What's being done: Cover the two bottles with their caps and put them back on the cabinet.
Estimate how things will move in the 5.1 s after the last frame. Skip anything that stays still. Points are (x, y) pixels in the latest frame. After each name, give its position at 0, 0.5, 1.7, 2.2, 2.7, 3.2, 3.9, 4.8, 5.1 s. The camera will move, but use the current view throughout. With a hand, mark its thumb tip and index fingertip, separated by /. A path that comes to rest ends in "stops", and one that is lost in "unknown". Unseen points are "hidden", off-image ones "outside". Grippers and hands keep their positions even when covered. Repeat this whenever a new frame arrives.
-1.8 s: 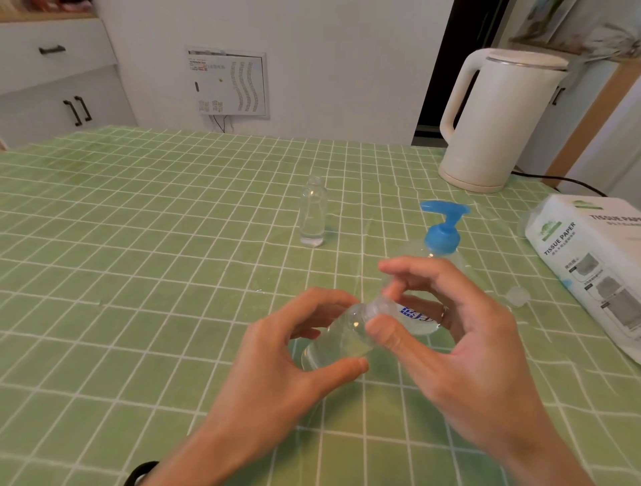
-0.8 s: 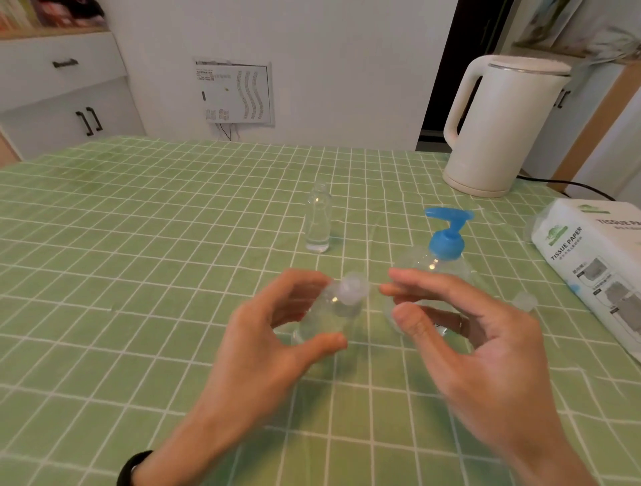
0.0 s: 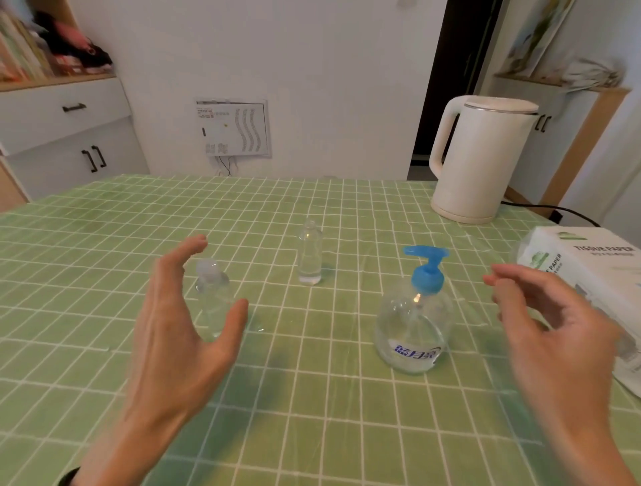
small clear plastic bottle: (311, 253) (311, 253) (339, 364) (340, 381) (343, 382) (343, 382) (343, 382) (307, 314) (286, 309)
translucent white bottle cap: hidden hidden (398, 340) (387, 358) (384, 357) (384, 356) (381, 357) (312, 285) (284, 277)
left hand: (253, 296)/(208, 240) (334, 263)/(291, 231) (362, 398)/(346, 340) (371, 415)/(356, 358) (368, 416)/(357, 362) (370, 418)/(356, 360) (374, 416)/(356, 362) (323, 345)/(310, 308) (300, 329)/(297, 295)
right hand: (500, 280)/(495, 267) (476, 333)/(492, 298) (388, 349)/(392, 320) (384, 371)/(376, 338) (385, 370)/(382, 310) (383, 369)/(373, 315) (380, 368)/(371, 324) (405, 323)/(411, 299) (411, 327)/(405, 307)

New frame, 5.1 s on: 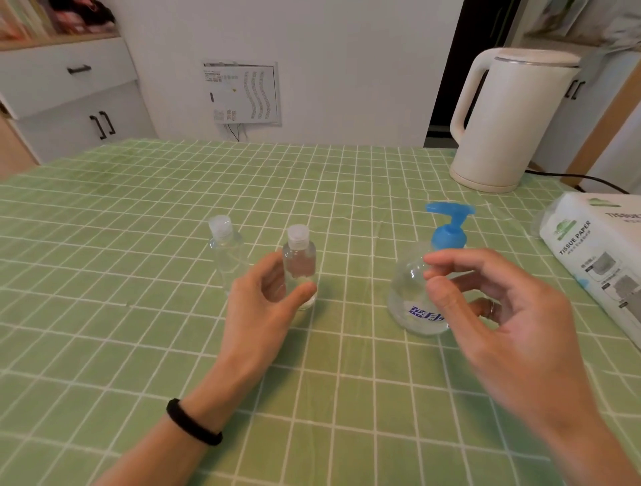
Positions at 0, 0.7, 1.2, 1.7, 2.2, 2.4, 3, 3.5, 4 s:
small clear plastic bottle: (229, 258) (244, 261) (274, 277) (224, 404) outside hidden hidden hidden hidden
small clear plastic bottle: (299, 269) (300, 271) (307, 270) (277, 384) outside hidden hidden hidden hidden
translucent white bottle cap: (220, 226) (237, 229) (268, 242) (208, 349) outside hidden hidden hidden hidden
translucent white bottle cap: (298, 236) (298, 235) (306, 236) (268, 322) outside hidden hidden hidden hidden
clear soap bottle with blue pump: (427, 281) (427, 281) (435, 280) (425, 318) outside hidden hidden hidden hidden
left hand: (314, 289)/(311, 254) (284, 308)/(259, 227) (317, 304)/(310, 270) (290, 438)/(281, 368) outside unknown
right hand: (433, 283)/(426, 263) (440, 283)/(472, 222) (394, 318)/(436, 252) (384, 359)/(411, 269) outside/(331, 419) unknown

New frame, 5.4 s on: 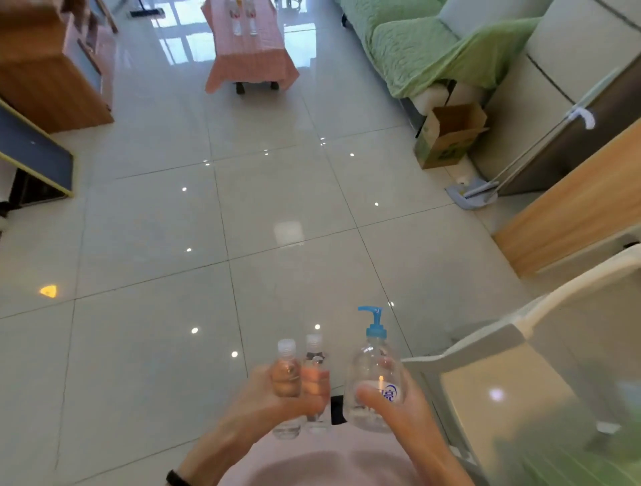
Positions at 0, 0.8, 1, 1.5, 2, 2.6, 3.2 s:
small clear plastic bottle: (286, 390) (459, 168) (484, 144) (595, 76) outside outside outside
small clear plastic bottle: (316, 384) (478, 177) (500, 154) (609, 84) outside outside outside
translucent white bottle cap: (286, 347) (467, 151) (493, 129) (609, 67) outside outside outside
translucent white bottle cap: (314, 341) (487, 160) (510, 138) (625, 75) outside outside outside
clear soap bottle with blue pump: (375, 381) (532, 191) (552, 170) (626, 116) outside outside outside
left hand: (320, 413)/(324, 380) (478, 185)/(481, 182) (498, 163)/(507, 155) (607, 87)/(612, 91) outside outside outside
right hand: (358, 401)/(367, 347) (527, 184)/(532, 186) (546, 163)/(552, 168) (618, 103)/(627, 120) outside outside outside

